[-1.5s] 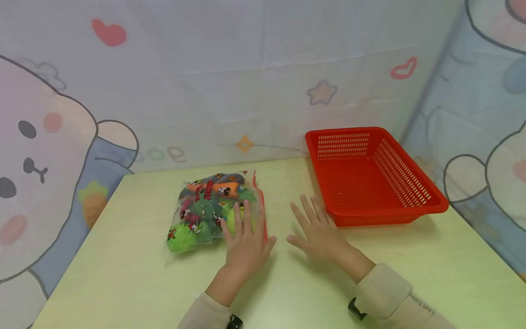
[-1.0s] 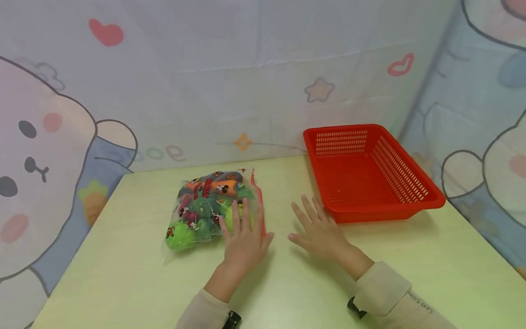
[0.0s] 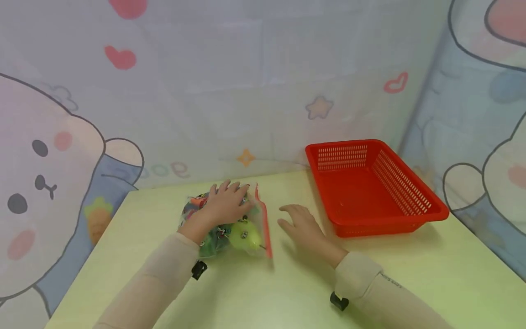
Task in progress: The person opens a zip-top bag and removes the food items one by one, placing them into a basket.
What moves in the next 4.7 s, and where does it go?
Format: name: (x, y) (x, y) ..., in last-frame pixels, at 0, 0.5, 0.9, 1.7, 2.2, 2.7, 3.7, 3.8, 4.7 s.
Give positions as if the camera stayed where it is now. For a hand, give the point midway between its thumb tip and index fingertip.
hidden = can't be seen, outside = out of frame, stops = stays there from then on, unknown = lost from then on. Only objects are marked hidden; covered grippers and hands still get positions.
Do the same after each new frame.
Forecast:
clear printed zip-top bag with red zipper: (224, 228) (224, 228) (233, 222) (228, 224) (231, 221) stops
orange toy carrot: (227, 201) (227, 201) (237, 202) stops
left hand: (252, 194) (254, 179) (260, 182) (256, 179) (254, 179) (257, 184) (257, 181) stops
right hand: (277, 212) (265, 197) (258, 190) (256, 184) (263, 201) (263, 206) (265, 228) (265, 229) (267, 257)

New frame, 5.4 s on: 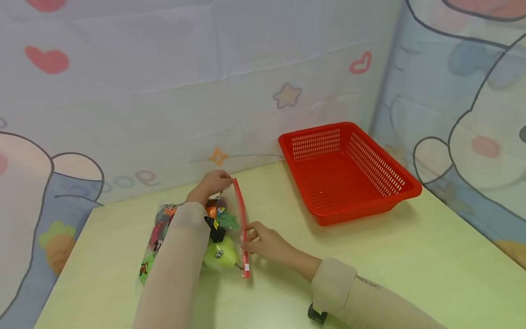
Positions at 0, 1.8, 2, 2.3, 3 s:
clear printed zip-top bag with red zipper: (205, 238) (189, 236) stops
orange toy carrot: (212, 211) hidden hidden hidden (271, 201)
left hand: (233, 180) (229, 201) stops
right hand: (243, 232) (226, 213) (224, 211) (225, 217) (281, 199)

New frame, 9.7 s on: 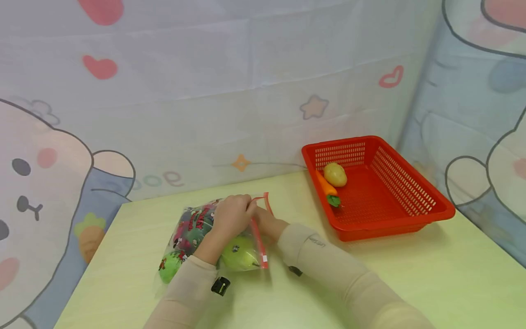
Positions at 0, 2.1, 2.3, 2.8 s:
right hand: (242, 214) (347, 184) (345, 186) unknown

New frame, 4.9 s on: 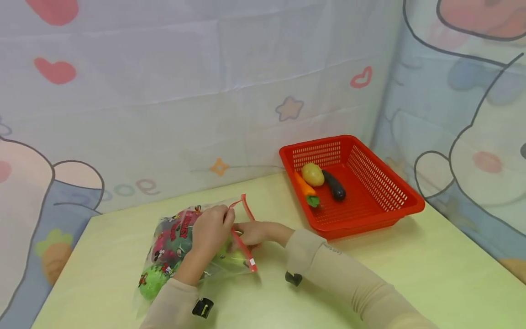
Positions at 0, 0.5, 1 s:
light green toy pear: (231, 253) (243, 225) hidden
right hand: (227, 238) (243, 215) unknown

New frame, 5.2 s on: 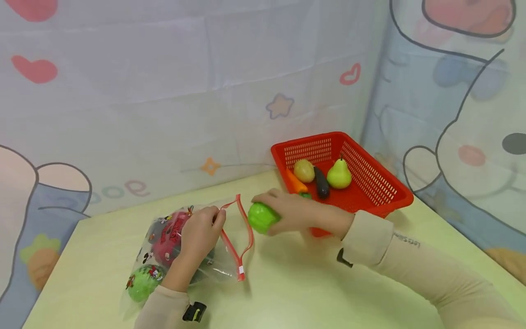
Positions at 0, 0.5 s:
bumpy green toy custard apple: (263, 217) (313, 194)
right hand: (259, 212) (307, 186)

